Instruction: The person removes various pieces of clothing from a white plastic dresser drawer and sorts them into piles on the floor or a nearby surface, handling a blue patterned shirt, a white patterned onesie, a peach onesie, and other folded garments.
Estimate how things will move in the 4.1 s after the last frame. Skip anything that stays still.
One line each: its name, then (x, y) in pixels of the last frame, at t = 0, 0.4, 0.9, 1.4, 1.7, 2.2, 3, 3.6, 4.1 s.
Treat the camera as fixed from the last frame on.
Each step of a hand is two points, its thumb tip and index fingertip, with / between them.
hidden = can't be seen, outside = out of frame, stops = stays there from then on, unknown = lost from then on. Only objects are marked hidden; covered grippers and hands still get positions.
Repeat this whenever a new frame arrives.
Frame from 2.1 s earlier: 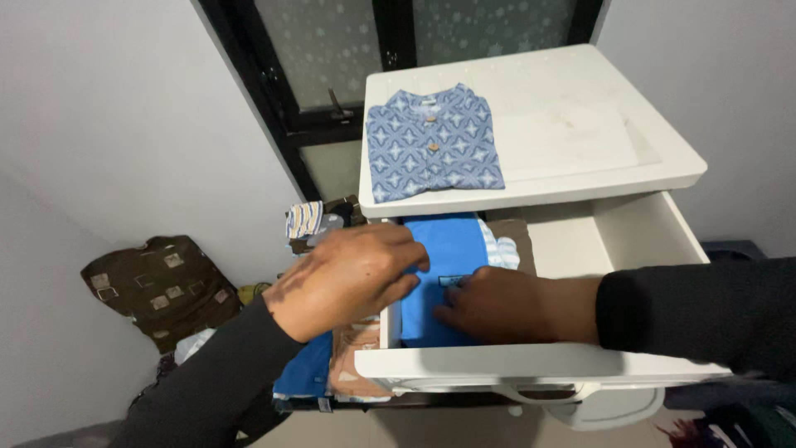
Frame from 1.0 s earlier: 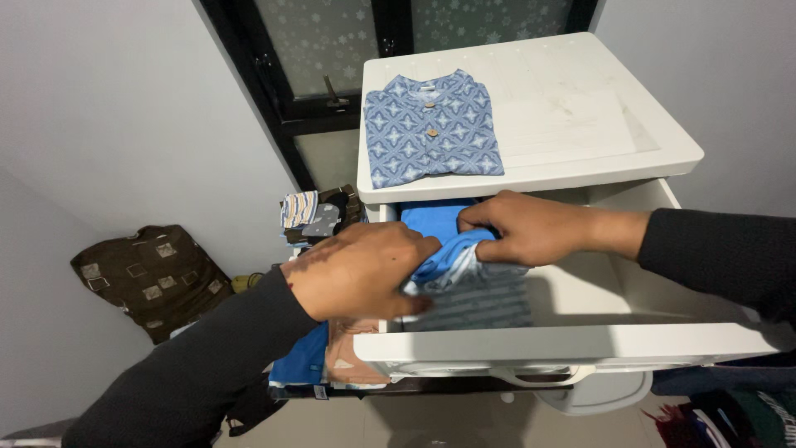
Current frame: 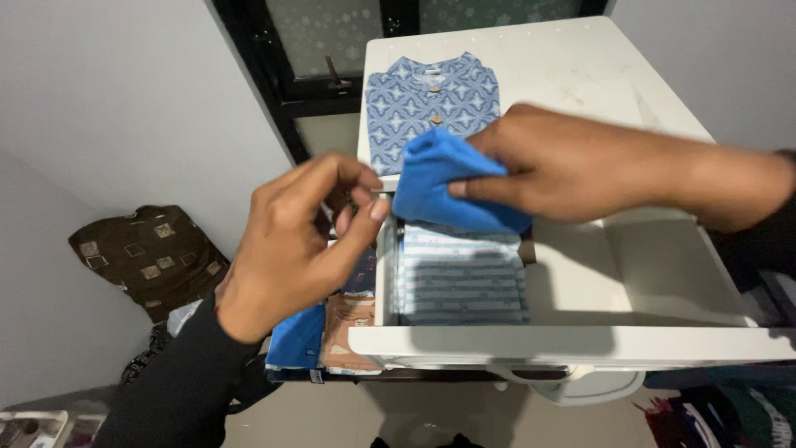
bright blue folded shorts: (448, 184) (386, 154) (154, 385) (233, 407) (259, 383) (272, 343) (259, 311) (249, 314) (240, 314)
left hand: (382, 206)/(375, 195) (299, 291)/(357, 296) (137, 345)/(210, 333) (245, 388)/(264, 379) (259, 377)/(276, 371) (271, 328)/(278, 321) (258, 292)/(261, 282) (260, 315)/(273, 308) (238, 316)/(247, 307)
right hand: (454, 198)/(476, 204) (415, 136)/(431, 120) outside/(139, 412) outside/(212, 430) (274, 391)/(289, 356) (281, 359)/(284, 350) (275, 333)/(290, 318) (246, 348)/(251, 322) (236, 366)/(241, 348)

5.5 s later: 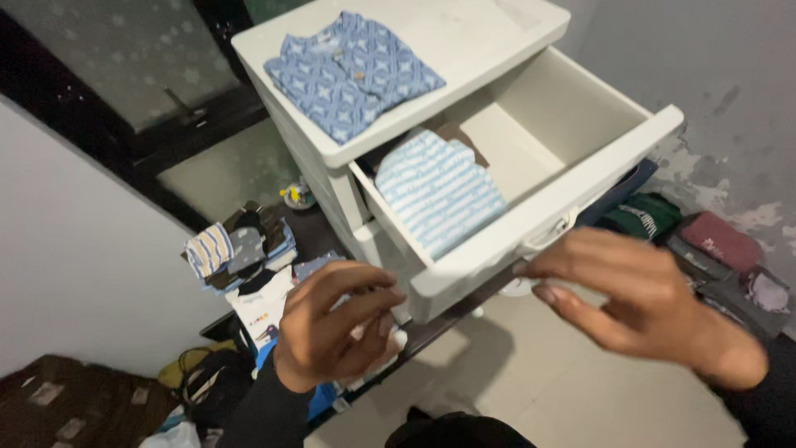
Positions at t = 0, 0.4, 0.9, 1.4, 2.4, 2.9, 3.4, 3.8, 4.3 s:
light blue striped clothing set: (438, 193) (438, 193) (438, 193) (437, 193) (432, 181) (454, 144) (428, 74) (381, 327) outside
left hand: (383, 309)/(394, 292) (404, 263)/(415, 242) (483, 176)/(486, 157) (456, 172)/(454, 165) (468, 189)/(444, 174) (483, 92)/(464, 68) (541, 176)/(525, 137) (302, 405)/(346, 337) outside
right hand: (544, 283)/(533, 270) (496, 154)/(479, 148) (534, 166)/(500, 185) (496, 181)/(487, 180) (484, 147)/(461, 142) (492, 102)/(477, 79) (507, 51)/(493, 3) (451, 359)/(424, 326) outside

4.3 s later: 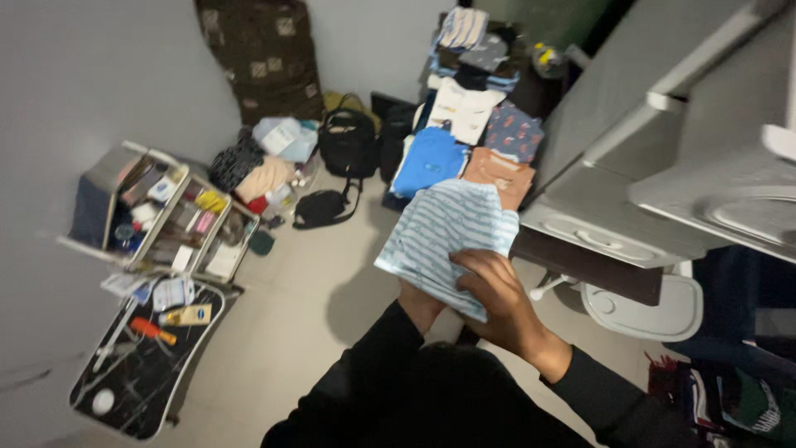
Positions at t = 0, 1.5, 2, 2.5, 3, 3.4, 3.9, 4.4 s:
light blue striped clothing set: (448, 239) (443, 293) (439, 274) (428, 258) (440, 237) (431, 227) (431, 164) (426, 159)
left hand: (414, 236)/(450, 220) (411, 273)/(446, 270) (397, 266)/(434, 257) (395, 245)/(424, 234) (401, 210)/(421, 210) (426, 202)/(429, 195) (422, 138)/(422, 131) (416, 132)/(417, 128)
right hand: (460, 308)/(460, 283) (507, 235)/(506, 233) (424, 317)/(423, 299) (464, 265)/(467, 251) (464, 230)/(463, 214) (458, 221)/(459, 201) (442, 161)/(458, 144) (440, 149)/(465, 129)

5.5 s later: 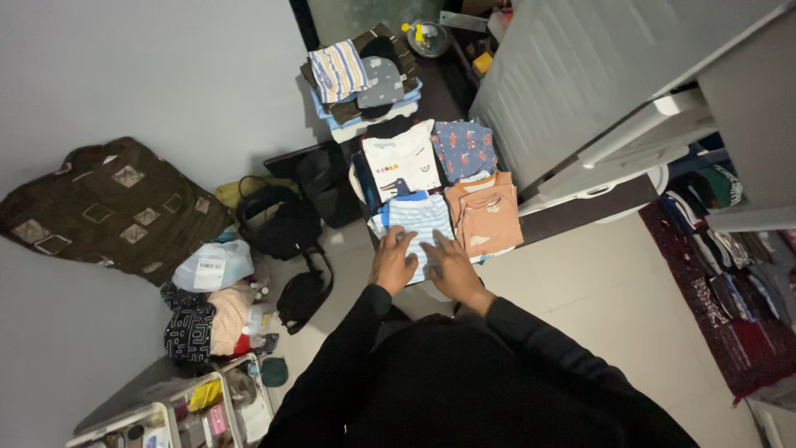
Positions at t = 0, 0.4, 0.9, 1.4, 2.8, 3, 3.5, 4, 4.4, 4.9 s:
light blue striped clothing set: (415, 231) (416, 232) (439, 232) stops
left hand: (414, 255)/(415, 233) (442, 250)/(441, 233) (592, 246)/(594, 234) outside outside outside outside outside outside outside
right hand: (432, 272)/(422, 241) (462, 282)/(455, 265) (623, 280)/(613, 264) outside outside outside outside outside outside outside

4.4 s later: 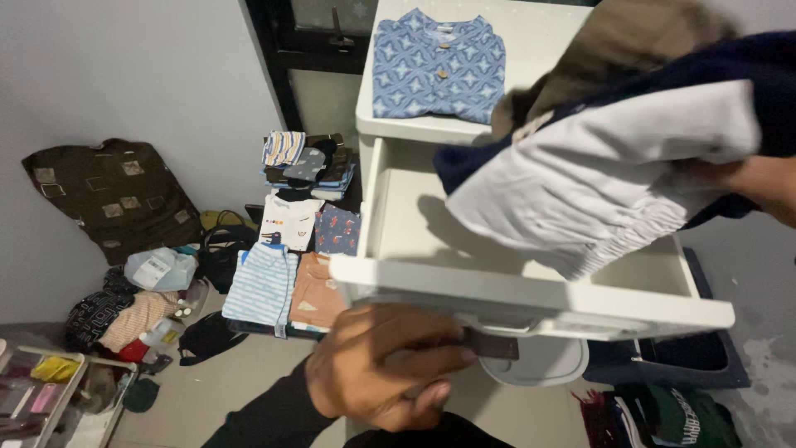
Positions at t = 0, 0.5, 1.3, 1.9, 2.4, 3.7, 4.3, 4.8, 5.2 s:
brown pants with cream stripe: (616, 56) (331, 281) (209, 399) (259, 365) (249, 335) (202, 340) (186, 350) (162, 356) (179, 363)
navy pants with cream stripe: (647, 85) (306, 357) (186, 387) (232, 356) (221, 331) (233, 300) (227, 310) (229, 311) (237, 317)
white folded pants: (591, 180) (290, 381) (182, 442) (228, 396) (208, 372) hidden hidden hidden hidden
left hand: (445, 380)/(460, 354) (226, 446)/(275, 340) (202, 423)/(241, 397) (246, 383)/(256, 367) (236, 364)/(251, 352) (197, 340)/(223, 343) (198, 349)/(227, 350) (200, 353)/(222, 350) (207, 359)/(228, 355)
right hand: (649, 197)/(645, 135) (400, 365)/(412, 305) outside/(203, 391) (270, 363)/(270, 332) (245, 315)/(254, 307) (233, 310)/(241, 312) (191, 326)/(210, 323) (149, 353)/(169, 338) (186, 349)/(204, 341)

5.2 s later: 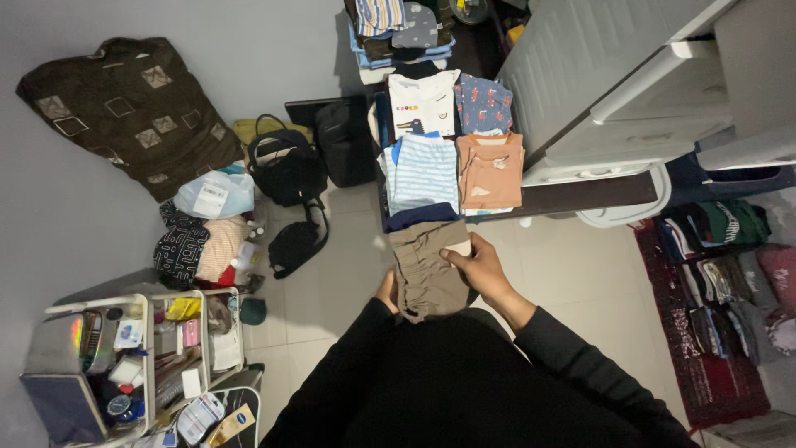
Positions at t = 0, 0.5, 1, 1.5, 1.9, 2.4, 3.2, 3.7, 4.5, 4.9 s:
brown pants with cream stripe: (430, 268) (454, 253) (458, 253) (544, 168) (543, 137) (591, 70) (563, 90) stops
navy pants with cream stripe: (418, 217) (397, 226) (397, 225) (427, 246) (444, 226) (453, 218) (458, 209) (454, 219) (503, 173) (534, 170)
white folded pants: hidden (395, 285) (395, 280) (400, 270) (420, 258) (431, 251) (431, 246) (453, 194) (433, 223) (426, 223)
left hand: (405, 262)/(421, 255) (401, 257)/(420, 250) (402, 256)/(419, 250) (409, 247)/(419, 246) (425, 233)/(437, 226) (436, 227)/(439, 226) (423, 218)/(437, 212) (416, 223)/(426, 214) (409, 228)/(421, 215) (406, 228)/(421, 213)
right hand: (444, 252)/(448, 243) (465, 243)/(460, 232) (467, 260)/(459, 245) (527, 204)/(521, 192) (516, 172)/(513, 164) (514, 177)/(530, 141) (482, 190)/(485, 180) (482, 223)/(481, 218) (520, 168)/(511, 155) (551, 162)/(543, 149)

